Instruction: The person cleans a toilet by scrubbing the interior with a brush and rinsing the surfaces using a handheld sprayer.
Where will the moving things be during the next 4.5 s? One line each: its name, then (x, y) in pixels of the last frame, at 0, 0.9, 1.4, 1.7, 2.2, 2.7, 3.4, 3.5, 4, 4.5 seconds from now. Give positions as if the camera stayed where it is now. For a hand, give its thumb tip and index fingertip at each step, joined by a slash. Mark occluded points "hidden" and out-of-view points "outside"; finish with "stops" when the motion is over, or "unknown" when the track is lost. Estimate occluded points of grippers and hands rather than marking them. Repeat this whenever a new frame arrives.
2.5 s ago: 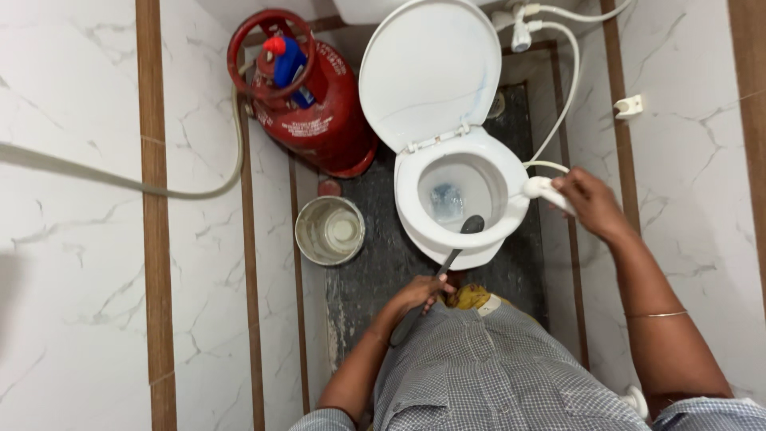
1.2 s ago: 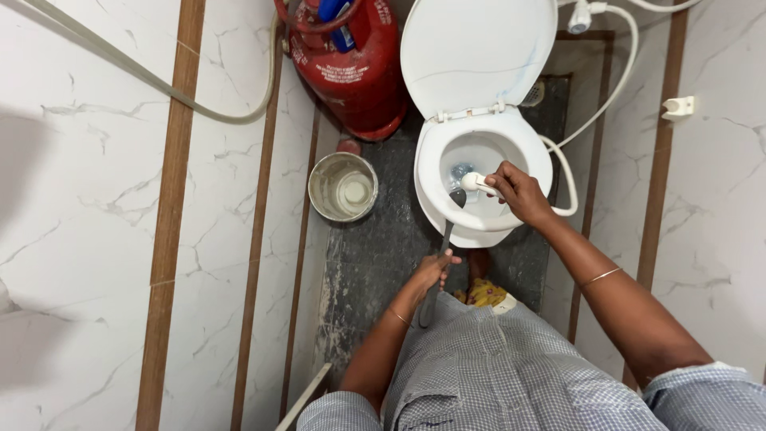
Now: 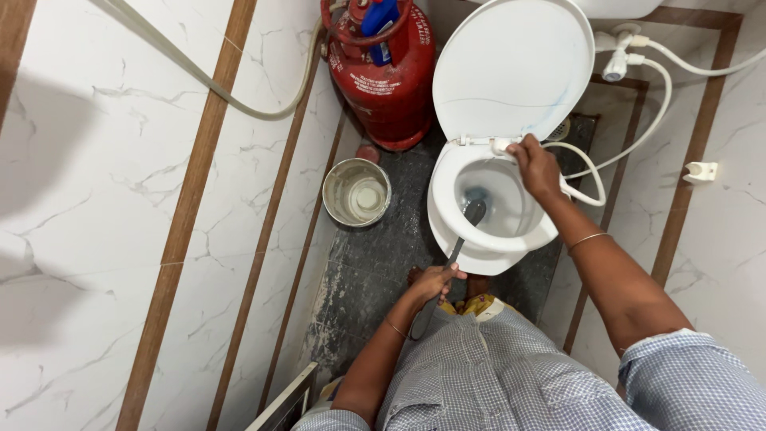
dark grey toilet brush: (454, 255) (457, 251) (459, 255) (460, 258) (460, 260) (458, 263) (441, 275) (440, 275) (429, 270) (401, 281)
white handheld sprayer with hose: (515, 151) (604, 196) (557, 244) (575, 252) (525, 247) (593, 207) (637, 132) (645, 123) (629, 135) (638, 118)
left hand: (457, 263)/(462, 280) (461, 261)/(465, 277) (463, 261)/(469, 277) (464, 263)/(470, 280) (465, 263)/(471, 280) (464, 268)/(468, 284) (450, 277)/(453, 293) (449, 277)/(453, 294) (446, 278)/(448, 295) (411, 269)/(420, 280)
right hand: (511, 145)/(520, 156) (606, 181)/(613, 196) (564, 235)/(568, 249) (581, 241)/(587, 255) (529, 241)/(533, 252) (595, 197)/(604, 212) (654, 125)/(651, 145) (662, 118)/(660, 138) (641, 124)/(642, 145) (655, 112)/(652, 132)

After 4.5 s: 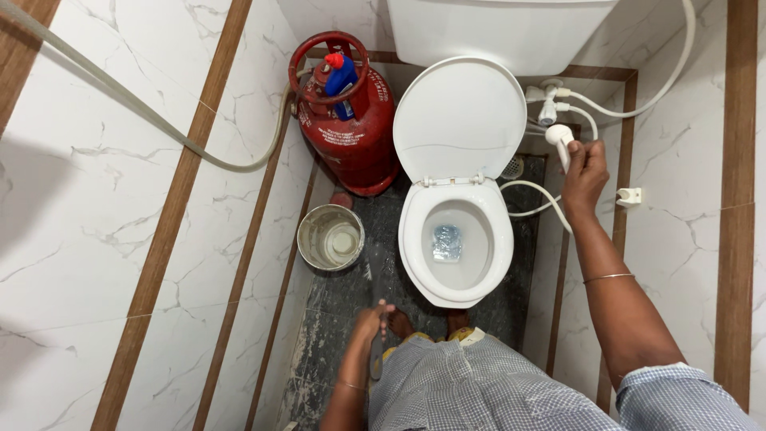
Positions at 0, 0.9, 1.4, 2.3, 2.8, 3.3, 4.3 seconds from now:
dark grey toilet brush: (376, 314) (402, 301) (414, 280) (410, 284) (406, 281) (402, 278) (409, 229)
white handheld sprayer with hose: (563, 147) (545, 173) (527, 176) (502, 181) (493, 179) (535, 144) (567, 141)
left hand: (385, 301)/(394, 311) (409, 294)/(421, 306) (415, 279)/(431, 293) (413, 279)/(429, 293) (409, 278)/(424, 292) (406, 275)/(420, 289) (406, 231)/(428, 245)
right hand: (575, 142)/(576, 158) (555, 161)/(557, 177) (540, 167)/(538, 178) (510, 172)/(513, 184) (500, 169)/(502, 182) (549, 143)/(547, 154) (586, 133)/(580, 146)

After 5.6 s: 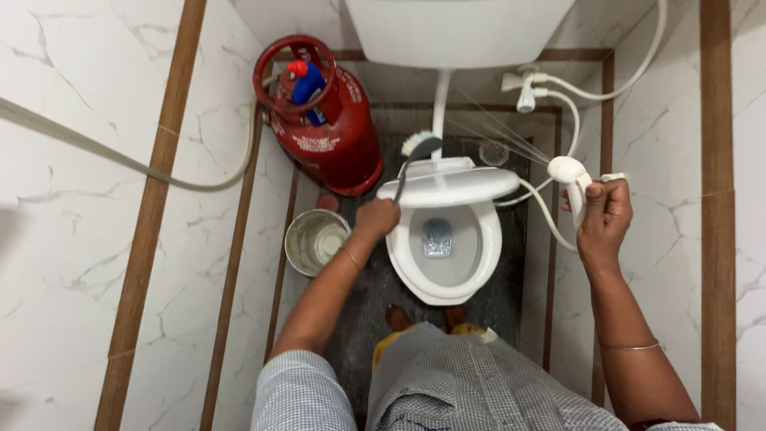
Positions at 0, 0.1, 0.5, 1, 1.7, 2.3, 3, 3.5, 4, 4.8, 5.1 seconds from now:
dark grey toilet brush: (400, 188) (405, 209) (426, 263) (414, 306) (387, 341) (390, 362) (392, 365) (401, 360) stops
white handheld sprayer with hose: (576, 187) (560, 196) (502, 263) (521, 293) (518, 320) (452, 383) (475, 342) (496, 295) (466, 330) (483, 279) (454, 335)
white toilet lid: (449, 187) (450, 219) (441, 242) stops
left hand: (394, 206)/(390, 212) (402, 228)/(397, 235) (431, 269)/(435, 284) (416, 308)/(429, 318) (389, 345)/(403, 353) (392, 362)/(405, 374) (395, 366)/(409, 377) (403, 363)/(417, 373) (407, 360)/(422, 367) (403, 359)/(419, 367) (400, 358)/(419, 364)
right hand: (595, 184)/(590, 193) (578, 192)/(576, 203) (508, 251)/(510, 262) (523, 285)/(532, 295) (524, 314)/(527, 322) (446, 395)/(451, 387) (467, 350)/(468, 345) (482, 302)/(486, 299) (463, 337)/(460, 336) (474, 287)/(476, 286) (454, 342)/(448, 344)

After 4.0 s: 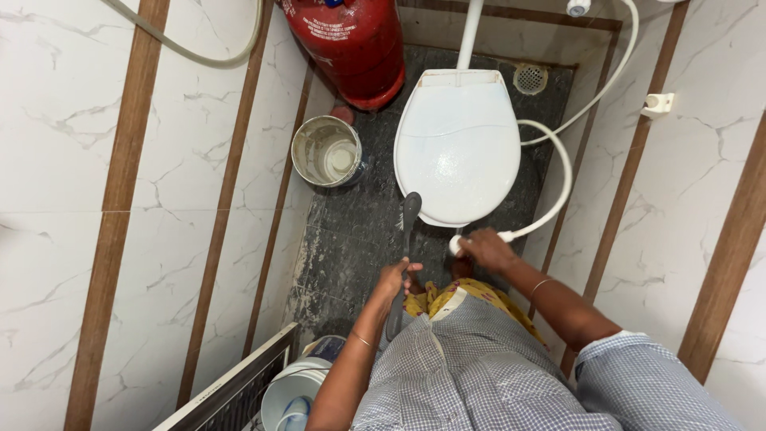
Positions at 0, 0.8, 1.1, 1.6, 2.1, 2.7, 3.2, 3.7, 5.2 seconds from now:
dark grey toilet brush: (405, 255) (401, 254) (399, 254) (392, 256) (388, 257) (384, 256) stops
white handheld sprayer with hose: (472, 242) (498, 191) (458, 245) (479, 198) (458, 225) (461, 182) (452, 214) (439, 188) (464, 166)
left hand: (406, 257)/(420, 268) (402, 256)/(418, 267) (399, 254)/(417, 263) (391, 257)/(408, 264) (388, 257)/(406, 264) (384, 257)/(403, 265) (386, 255)/(404, 261) (382, 257)/(399, 263) (382, 260)/(400, 265)
right hand: (466, 248)/(464, 247) (486, 198)/(489, 198) (457, 251)/(451, 253) (469, 205)/(468, 204) (455, 232)/(450, 233) (449, 187)/(451, 186) (451, 220)/(447, 222) (425, 197)/(429, 193) (450, 169)/(455, 168)

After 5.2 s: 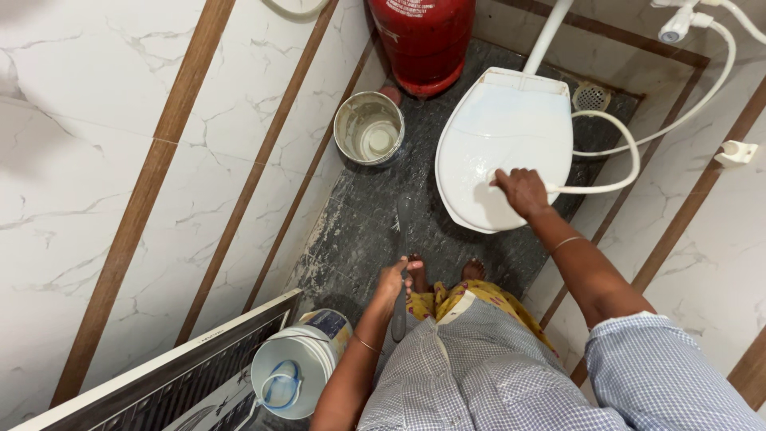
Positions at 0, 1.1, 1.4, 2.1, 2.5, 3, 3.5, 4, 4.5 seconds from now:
dark grey toilet brush: (403, 255) (410, 245) (437, 223) (458, 197) (456, 191) (452, 165) (571, 165) (513, 210) (495, 154)
white handheld sprayer with hose: (507, 183) (499, 170) (450, 194) (464, 185) (469, 194) (460, 190) (424, 192) (422, 171) (468, 153)
left hand: (404, 257)/(421, 267) (412, 244)/(418, 254) (445, 216)/(433, 212) (462, 189)/(475, 202) (466, 188)/(473, 211) (457, 185)/(467, 192) (408, 187)/(433, 190) (413, 171)/(433, 176) (467, 154)/(479, 167)
right hand: (492, 183)/(497, 183) (480, 159)/(495, 164) (450, 184)/(456, 192) (467, 184)/(465, 193) (494, 182)/(475, 189) (458, 174)/(445, 179) (563, 153)/(558, 173) (523, 219)/(527, 217) (502, 159)/(504, 155)

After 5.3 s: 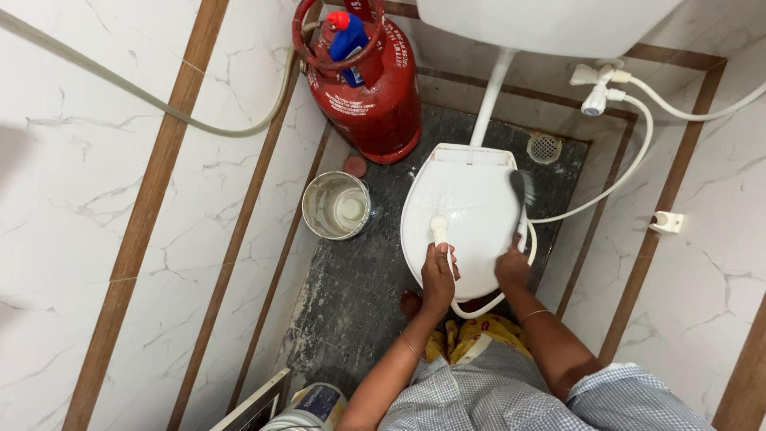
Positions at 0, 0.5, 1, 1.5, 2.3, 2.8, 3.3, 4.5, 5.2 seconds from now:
dark grey toilet brush: (517, 233) (493, 228) (468, 279) (532, 266) (455, 185) (527, 201) (494, 193) (554, 250) (587, 230)
white handheld sprayer with hose: (440, 241) (468, 250) (432, 256) (479, 242) (433, 209) (458, 201) (467, 168) (451, 108) (454, 106)
left hand: (442, 243)/(453, 253) (469, 251)/(474, 267) (430, 257)/(445, 266) (476, 245)/(486, 256) (432, 213)/(446, 222) (459, 202)/(468, 217) (465, 169)/(476, 187) (436, 101)/(462, 112) (435, 111)/(464, 106)
right hand: (504, 255)/(519, 232) (499, 252)/(495, 228) (482, 298)/(470, 272) (533, 289)/(534, 267) (463, 192)/(458, 186) (529, 201)/(531, 192) (500, 204)/(499, 198) (555, 269)/(562, 255) (589, 244)/(590, 231)

